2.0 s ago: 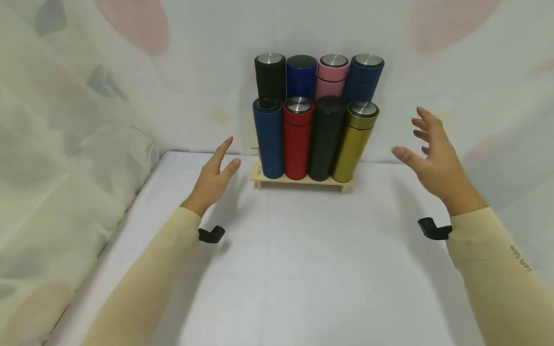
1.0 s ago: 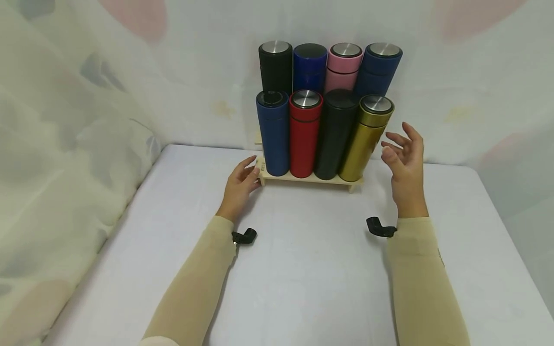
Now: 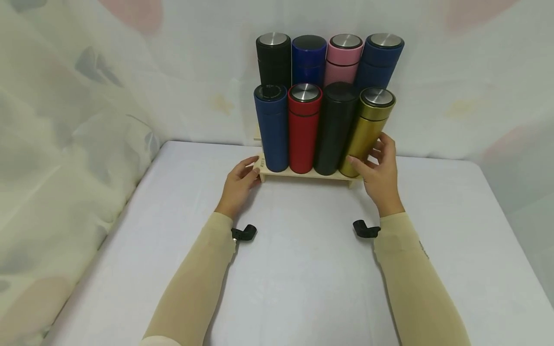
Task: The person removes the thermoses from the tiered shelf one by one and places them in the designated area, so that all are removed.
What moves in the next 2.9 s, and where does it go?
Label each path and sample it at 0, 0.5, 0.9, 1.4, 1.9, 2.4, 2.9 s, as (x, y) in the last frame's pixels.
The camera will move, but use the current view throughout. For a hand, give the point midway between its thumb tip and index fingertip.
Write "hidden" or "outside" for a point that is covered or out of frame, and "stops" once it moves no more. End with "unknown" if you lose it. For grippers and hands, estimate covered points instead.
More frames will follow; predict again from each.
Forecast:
gold thermos: (365, 134) (368, 134) (384, 133) (406, 132) (406, 140) stops
right hand: (357, 143) (359, 144) (375, 142) (395, 142) (397, 147) stops

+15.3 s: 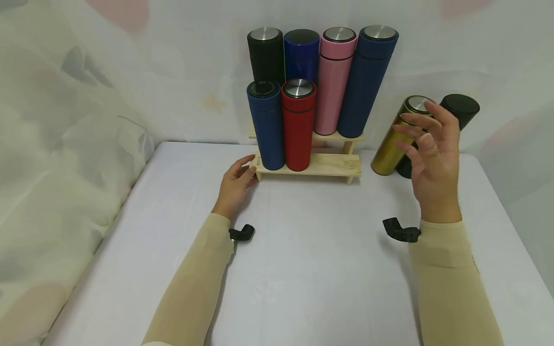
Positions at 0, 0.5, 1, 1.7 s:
right hand: (419, 116) (375, 130) (333, 143) (297, 135)

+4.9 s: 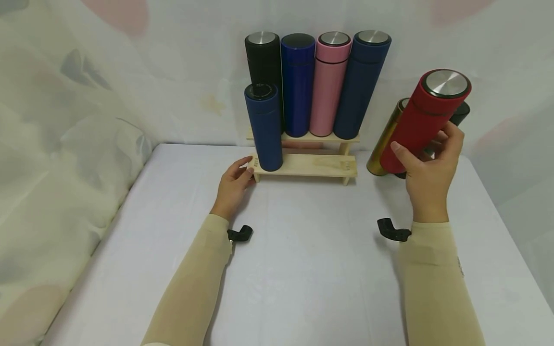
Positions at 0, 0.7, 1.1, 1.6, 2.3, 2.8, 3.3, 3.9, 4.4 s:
red thermos: (422, 123) (472, 121) (489, 126) (484, 141) (465, 149) (466, 144) (466, 143) (461, 140) (461, 140)
right hand: (411, 128) (460, 130) (479, 134) (478, 145) (457, 152) (452, 148) (450, 148) (462, 149) (497, 136)

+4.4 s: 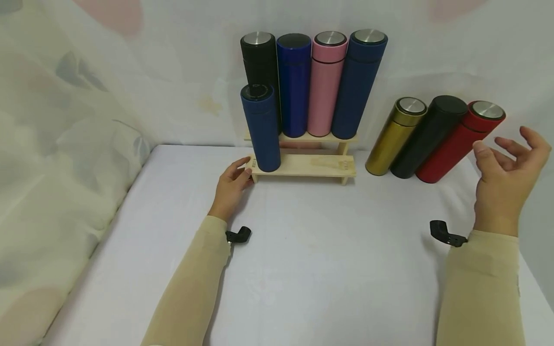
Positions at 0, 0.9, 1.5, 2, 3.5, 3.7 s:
right hand: (495, 135) (429, 129) (364, 143) (316, 149) (261, 129) (259, 129)

